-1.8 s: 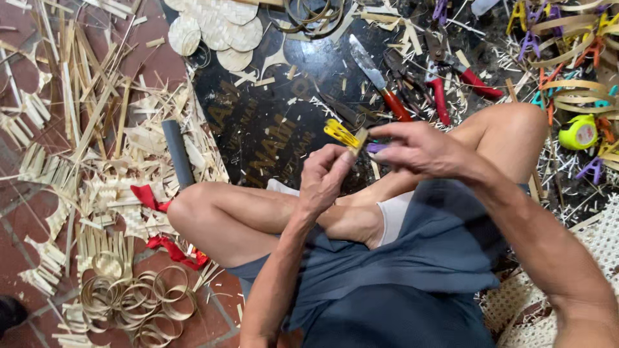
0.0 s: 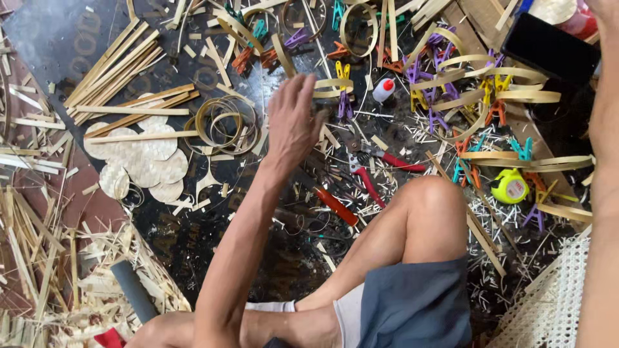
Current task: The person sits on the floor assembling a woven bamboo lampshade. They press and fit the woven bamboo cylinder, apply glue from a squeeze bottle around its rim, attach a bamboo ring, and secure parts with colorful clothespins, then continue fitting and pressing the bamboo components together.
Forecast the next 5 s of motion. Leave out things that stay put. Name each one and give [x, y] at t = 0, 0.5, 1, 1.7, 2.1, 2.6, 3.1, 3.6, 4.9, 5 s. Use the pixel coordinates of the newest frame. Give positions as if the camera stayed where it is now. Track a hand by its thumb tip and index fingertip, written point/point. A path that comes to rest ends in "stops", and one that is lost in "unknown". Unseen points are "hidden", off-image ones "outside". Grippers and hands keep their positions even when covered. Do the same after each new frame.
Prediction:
bamboo ring: [332, 88] [310, 104] [313, 117] [286, 201] [294, 207] [218, 106] [196, 101] stops
yellow clothespin: [342, 74] [308, 80] [301, 85] [273, 187] [314, 160] hidden hidden hidden hidden hidden
purple clothespin: [344, 106] [336, 92] [342, 96] [331, 193] [333, 140] [318, 108] stops
bamboo ring: [283, 55] [283, 55] [283, 55] [283, 55] [283, 55] [283, 55] [275, 168] [285, 191] hidden hidden
purple clothespin: [297, 39] [297, 39] [297, 39] [297, 39] [297, 39] [297, 39] [284, 146] [307, 149] [305, 75] [305, 75]
orange clothespin: [268, 59] [268, 59] [268, 59] [268, 59] [268, 59] [268, 59] [263, 138] [278, 176] hidden hidden
bamboo ring: [237, 31] [237, 31] [237, 31] hidden hidden hidden hidden hidden [257, 108] [262, 123]
teal clothespin: [258, 32] [258, 32] [258, 32] hidden hidden hidden hidden hidden [222, 130] [225, 136]
orange clothespin: [242, 61] [242, 61] [242, 61] [242, 61] [242, 61] [242, 61] hidden hidden [273, 131] [281, 145]
left hand: [325, 112]/[310, 78] [296, 106]/[299, 107] [310, 145]/[310, 140] [288, 199]/[297, 203] [301, 203]/[305, 205] [239, 107]/[230, 100] [272, 150]/[284, 153] [290, 191]/[292, 195] [237, 142]/[246, 134] [251, 152]/[259, 149]

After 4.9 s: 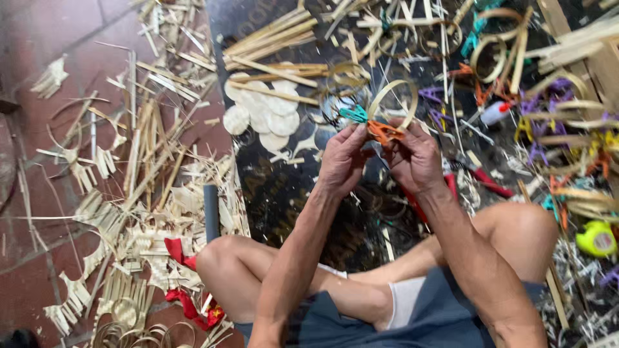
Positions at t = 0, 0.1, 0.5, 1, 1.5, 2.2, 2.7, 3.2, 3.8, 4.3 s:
bamboo ring: [393, 104] [392, 118] [389, 163] [369, 118] [352, 82] stops
teal clothespin: [354, 114] [356, 118] [371, 150] [453, 96] hidden hidden hidden hidden hidden hidden
orange clothespin: [385, 131] [386, 146] [427, 151] [459, 100] [458, 100] [456, 100] [456, 100] hidden hidden hidden
bamboo ring: hidden hidden hidden hidden hidden [411, 112] [428, 136] [395, 74] stops
teal clothespin: [385, 21] [385, 21] [385, 21] [385, 21] [385, 21] [420, 135] [433, 154] [433, 131] [402, 135] [402, 135]
bamboo ring: hidden hidden hidden hidden hidden hidden hidden hidden [472, 63] [404, 139]
orange clothespin: hidden hidden hidden hidden hidden hidden hidden hidden [457, 86] [417, 169]
left hand: [358, 128]/[367, 125] [368, 140]/[375, 140] [370, 169]/[372, 171] [373, 140]/[368, 141] [356, 96]/[351, 86] [396, 140]/[401, 139] [417, 157]/[416, 158] [404, 93]/[398, 95] [406, 101]/[413, 107] [393, 171]/[395, 162]
right hand: [401, 130]/[391, 123] [423, 129]/[409, 123] [415, 163]/[407, 157] [440, 92]/[453, 76] [400, 56]/[396, 66] [427, 124]/[419, 145] [437, 165]/[427, 169] [430, 115]/[440, 98] [481, 82]/[474, 78] [415, 170]/[405, 171]

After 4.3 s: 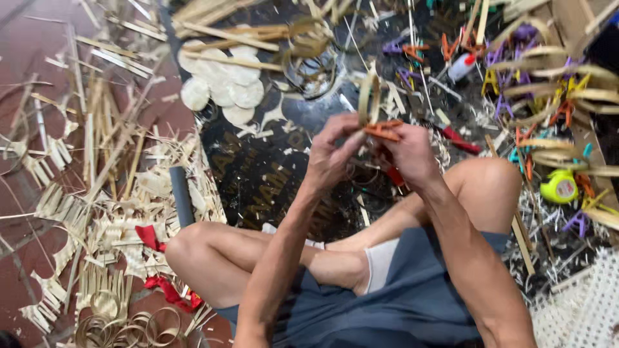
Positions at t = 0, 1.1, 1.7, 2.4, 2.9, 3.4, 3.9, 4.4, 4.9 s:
orange clothespin: [384, 130] [401, 44] [401, 44] [401, 44] [401, 44] hidden hidden hidden hidden
bamboo ring: hidden hidden [364, 122] [421, 134] [427, 140] [371, 41] hidden hidden hidden
teal clothespin: hidden hidden [354, 123] [441, 44] hidden hidden hidden hidden hidden
bamboo ring: [549, 151] [549, 151] [549, 151] [549, 151] [549, 151] [549, 151] [593, 136] [431, 175] [362, 158]
teal clothespin: hidden hidden hidden hidden hidden hidden hidden [449, 151] [383, 164]
orange clothespin: hidden hidden hidden hidden hidden hidden hidden [400, 142] [348, 150]
teal clothespin: hidden hidden hidden hidden hidden hidden hidden [403, 158] [343, 161]
orange clothespin: hidden hidden hidden hidden hidden hidden hidden [456, 174] [385, 177]
left hand: [359, 132]/[361, 124] [364, 57]/[365, 54] [352, 130]/[358, 140] [366, 107]/[355, 115] [409, 131]/[406, 124] [343, 61]/[341, 43] [364, 157]/[364, 144] [408, 179]/[419, 171] [370, 181]/[369, 183]

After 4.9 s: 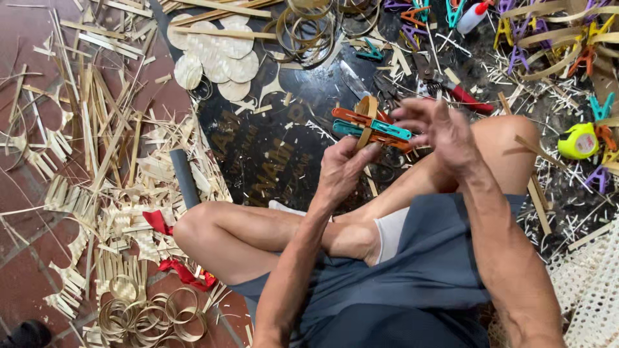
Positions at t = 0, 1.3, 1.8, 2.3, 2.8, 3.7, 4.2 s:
bamboo ring: [367, 121] [372, 117] [370, 3] outside stops
teal clothespin: [390, 130] [376, 64] stops
orange clothespin: [351, 117] [411, 74] stops
teal clothespin: [346, 129] [372, 117] hidden hidden hidden hidden hidden
orange clothespin: [392, 142] [384, 120] hidden hidden hidden hidden hidden
bamboo ring: hidden hidden hidden hidden hidden [502, 72] [496, 59]
yellow clothespin: hidden hidden hidden hidden hidden [543, 71] [500, 92]
left hand: [376, 148]/[375, 150] [364, 134]/[354, 136] [357, 52]/[356, 59] [361, 37]/[365, 18] [346, 134]/[345, 125] [444, 74]/[447, 76] [472, 83]/[472, 85]
right hand: [426, 107]/[400, 105] [360, 98]/[358, 108] [440, 11]/[452, 31] [497, 52]/[499, 58] [573, 58]/[572, 79] [474, 88]/[485, 91] [481, 107]/[482, 101]

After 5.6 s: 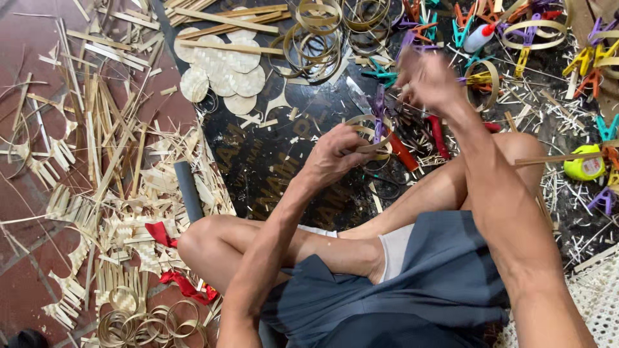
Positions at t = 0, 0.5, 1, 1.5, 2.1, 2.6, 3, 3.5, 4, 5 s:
bamboo ring: [368, 131] [369, 169] [378, 208] [368, 137] [369, 21] [399, 44] [399, 44] [399, 44] hidden hidden
purple clothespin: [378, 121] [381, 152] [397, 181] [423, 56] hidden hidden hidden hidden hidden hidden
long bamboo strip: hidden hidden hidden hidden hidden hidden outside [612, 181] [583, 180] [536, 179]
left hand: [368, 159]/[365, 150] [374, 194]/[369, 184] [365, 233]/[369, 227] [366, 159]/[368, 155] [401, 67]/[410, 42] [295, 170]/[293, 158] [307, 176]/[308, 166] [307, 181]/[307, 172] [305, 184]/[305, 174] [367, 198]/[370, 174]
right hand: [400, 72]/[399, 76] [384, 134]/[366, 147] [377, 170]/[369, 170] [426, 24]/[428, 20] [527, 207]/[538, 196] [616, 136]/[608, 136] outside [600, 185]/[594, 184] [507, 208]/[519, 201] outside

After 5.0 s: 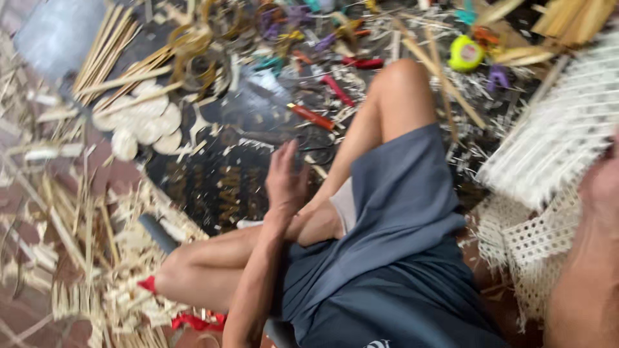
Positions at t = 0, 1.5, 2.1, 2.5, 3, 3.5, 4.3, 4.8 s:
white woven cane strip: [556, 130] [163, 180] [168, 185] [172, 190] [154, 201] [123, 216] [168, 248] [141, 260]
metal scissors: [276, 143] [271, 135] [279, 140] [274, 140] [275, 136] [266, 140] [249, 149] [249, 149]
left hand: [306, 165]/[295, 142] [228, 145]/[237, 140] [235, 147]/[236, 142] [238, 155]/[240, 148] [220, 170]/[219, 163] [231, 205]/[222, 178] [243, 255]/[221, 228] [256, 256]/[189, 240]
right hand: [573, 141]/[586, 121] [278, 169]/[262, 146] [286, 165]/[272, 150] [277, 168]/[268, 156] [288, 149]/[264, 124] [251, 188]/[233, 189] [236, 204]/[234, 210] [244, 241]/[235, 235]

